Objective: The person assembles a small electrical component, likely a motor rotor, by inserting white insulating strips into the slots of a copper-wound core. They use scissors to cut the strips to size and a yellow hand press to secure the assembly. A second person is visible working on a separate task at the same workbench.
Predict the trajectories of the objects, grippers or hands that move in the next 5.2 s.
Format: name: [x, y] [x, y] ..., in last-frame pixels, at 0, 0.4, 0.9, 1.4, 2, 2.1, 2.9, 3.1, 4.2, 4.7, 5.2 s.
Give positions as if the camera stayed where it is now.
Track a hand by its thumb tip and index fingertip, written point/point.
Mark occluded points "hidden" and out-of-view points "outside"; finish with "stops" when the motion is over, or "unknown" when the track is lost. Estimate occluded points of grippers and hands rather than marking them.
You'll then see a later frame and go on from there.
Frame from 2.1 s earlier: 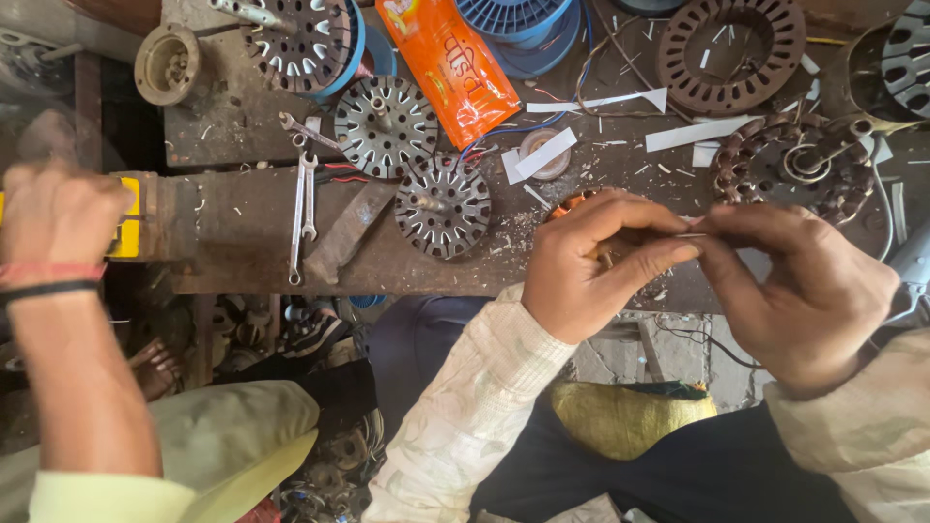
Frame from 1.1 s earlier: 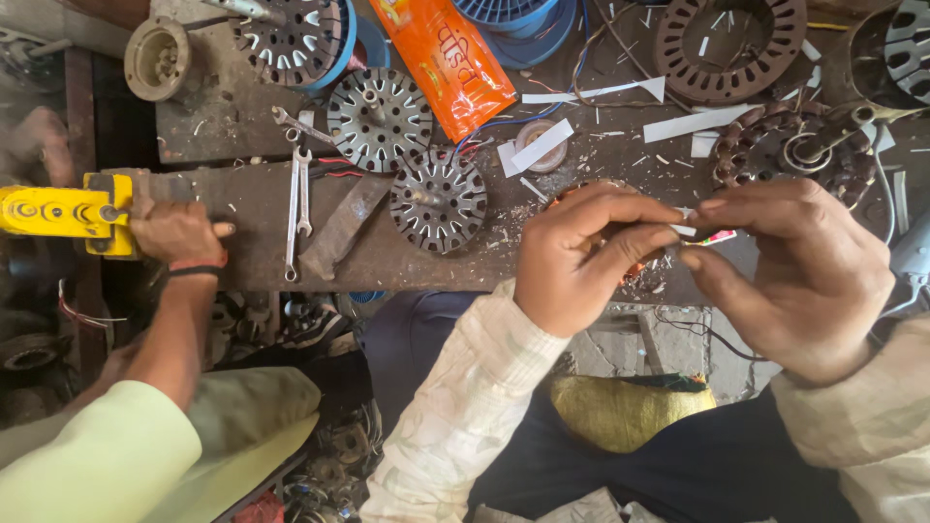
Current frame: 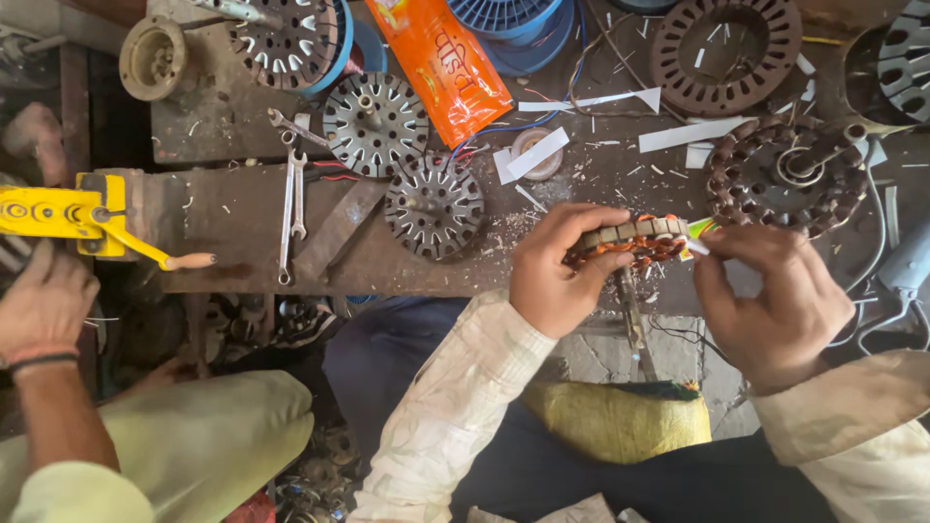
small white insulating paper piece: [697, 247] [653, 251] [643, 256] [646, 255] [645, 261] [645, 261] [646, 262] [644, 259] [643, 253] [640, 255] [646, 248]
left hand: [626, 256]/[618, 215] [624, 260]/[624, 244] [620, 263]/[621, 252] [606, 261]/[619, 250] [618, 273]/[623, 253] [617, 272]/[623, 253] [604, 273]/[625, 255] [601, 275]/[624, 254] [619, 265]/[623, 256] [627, 267]/[629, 255] [636, 263]/[616, 230]
right hand: [704, 242]/[710, 238] [667, 254]/[665, 252] [660, 268]/[654, 256] [659, 259]/[665, 253] [657, 269]/[658, 262] [656, 269]/[657, 262] [659, 269]/[656, 264] [658, 270]/[652, 263] [662, 262]/[656, 250] [662, 256]/[649, 244] [656, 257]/[672, 224]

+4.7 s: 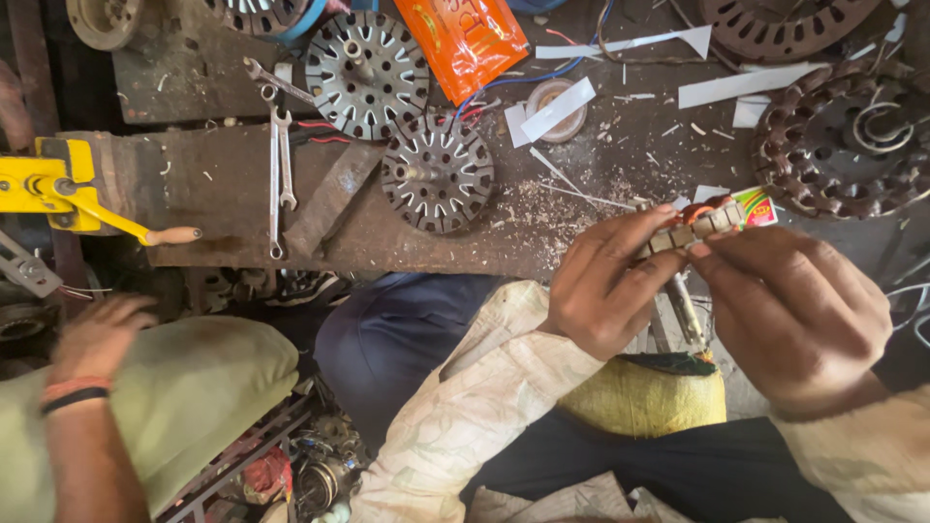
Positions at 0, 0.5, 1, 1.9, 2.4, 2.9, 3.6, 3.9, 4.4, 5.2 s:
copper-wound stator with shaft: [686, 231] [676, 232] [669, 236] [676, 244] [675, 244] [663, 272] [664, 273] [661, 270] [663, 269] [680, 266]
small white insulating paper piece: [687, 250] [693, 240] [686, 237] [702, 232] hidden hidden [684, 289] [680, 284] [682, 281] hidden
left hand: [667, 258]/[672, 247] [678, 254]/[660, 218] [688, 265]/[662, 229] [694, 272]/[685, 223] [702, 267]/[697, 221] [678, 318]/[686, 246] [678, 315]/[672, 269] [676, 309]/[668, 259] [678, 304]/[668, 259] [693, 299]/[682, 254]
right hand: [714, 250]/[702, 238] [706, 250]/[730, 212] [696, 250]/[716, 232] [707, 248]/[729, 228] [712, 240]/[740, 239] [686, 291]/[721, 262] [691, 289]/[712, 241] [690, 278]/[704, 236] [690, 277]/[706, 235] [702, 277]/[719, 235]

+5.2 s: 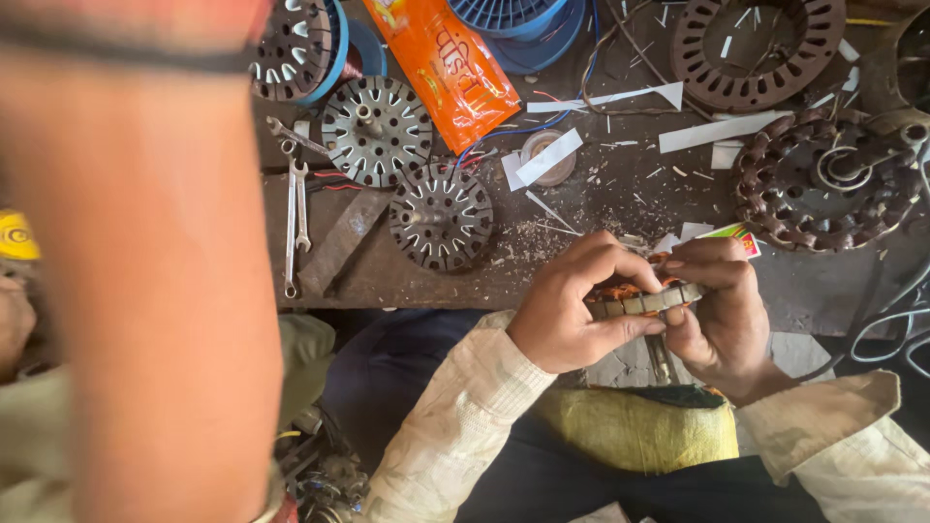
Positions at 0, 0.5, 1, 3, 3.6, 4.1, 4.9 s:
copper-wound stator with shaft: [647, 299] [643, 307] [671, 273] hidden [716, 249] [715, 255] [692, 258]
long thin white strip: hidden hidden hidden hidden outside [693, 17] hidden
left hand: [658, 329]/[645, 288] [656, 344]/[657, 262] [673, 302]/[680, 261] [655, 216]/[660, 193] [669, 261]/[673, 230] [705, 294]/[712, 244] [694, 291]/[703, 228]
right hand: [669, 309]/[683, 269] [673, 317]/[682, 277] outside unknown

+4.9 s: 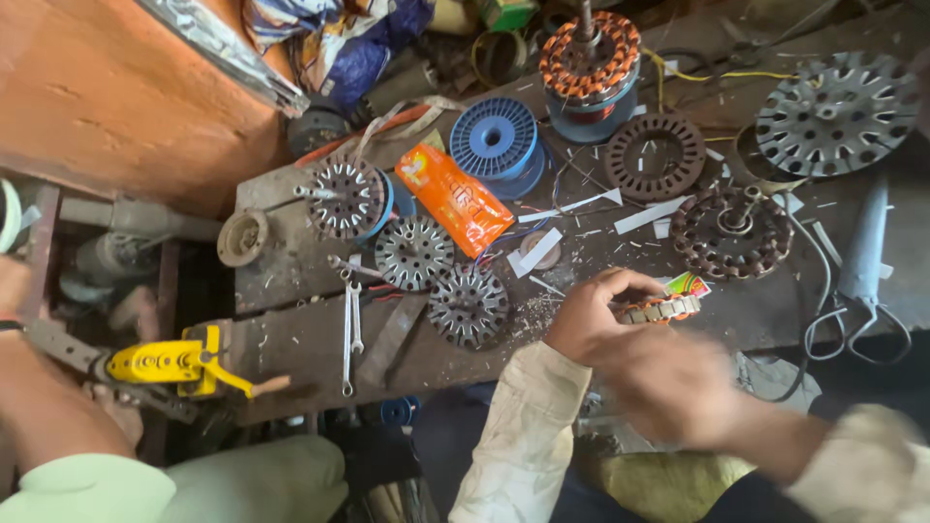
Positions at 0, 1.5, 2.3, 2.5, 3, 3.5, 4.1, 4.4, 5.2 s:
left hand: [667, 333]/[656, 288] [616, 298]/[619, 275] [614, 300]/[622, 280] [618, 306]/[623, 282] [632, 320]/[618, 285] [636, 326]/[627, 296] [644, 325]/[633, 296] [645, 327]/[638, 284] [657, 339]/[652, 297]
right hand: [615, 379]/[605, 368] [687, 296]/[680, 270] [687, 298]/[680, 272] [689, 299]/[682, 273] [694, 308]/[685, 281] [690, 309]/[685, 280] [672, 321]/[666, 288] [668, 321]/[682, 286] [677, 323]/[678, 309]

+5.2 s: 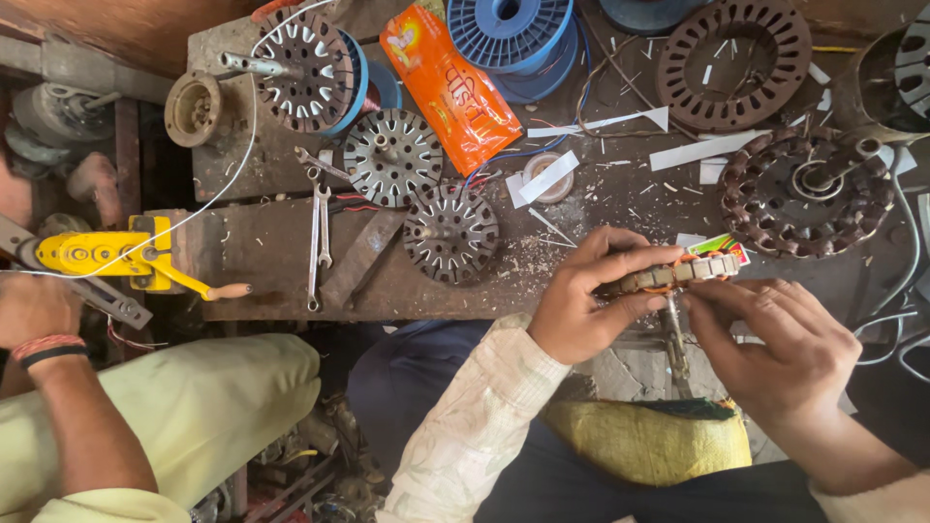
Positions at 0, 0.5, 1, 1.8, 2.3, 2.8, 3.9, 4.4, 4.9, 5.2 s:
copper-wound stator with shaft: [670, 275] [668, 273] [673, 263] [676, 267] [675, 272] [672, 271] [669, 273] [685, 267] [692, 274] [681, 280]
left hand: [662, 310]/[670, 259] [662, 307]/[670, 257] [662, 298]/[668, 246] [671, 303]/[673, 252] [667, 309]/[671, 255] [659, 304]/[668, 253] [662, 300]/[662, 249] [656, 291]/[652, 282] [640, 301]/[656, 292] [645, 309]/[656, 300]

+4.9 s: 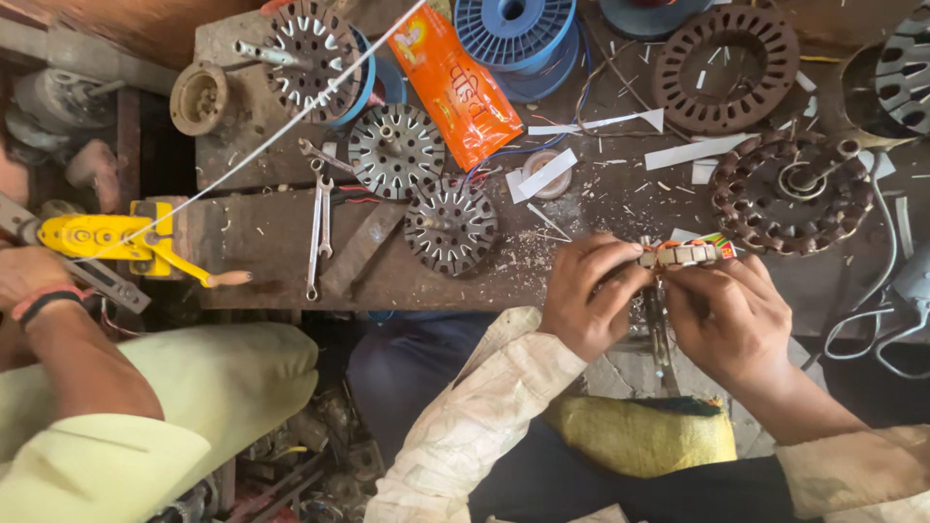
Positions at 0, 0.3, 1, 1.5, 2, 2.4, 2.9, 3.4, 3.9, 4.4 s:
copper-wound stator with shaft: [674, 257] [664, 262] [659, 250] [645, 258] [645, 268] [657, 265] [654, 266] [653, 268] [668, 272] [677, 269]
left hand: [625, 283]/[641, 272] [630, 291]/[641, 279] [630, 287]/[651, 263] [630, 287]/[639, 271] [630, 298]/[623, 289] [632, 283]/[626, 269] [635, 277]/[628, 265] [633, 273]/[623, 261] [632, 280]/[630, 274] [652, 286]/[639, 277]
right hand: [671, 276]/[675, 270] [669, 279]/[680, 276] [675, 280]/[688, 245] [670, 278]/[688, 238] [661, 281]/[669, 248] [650, 284]/[667, 249] [644, 280]/[662, 243] [642, 283]/[661, 246] [656, 290]/[671, 249] [681, 293]/[684, 254]

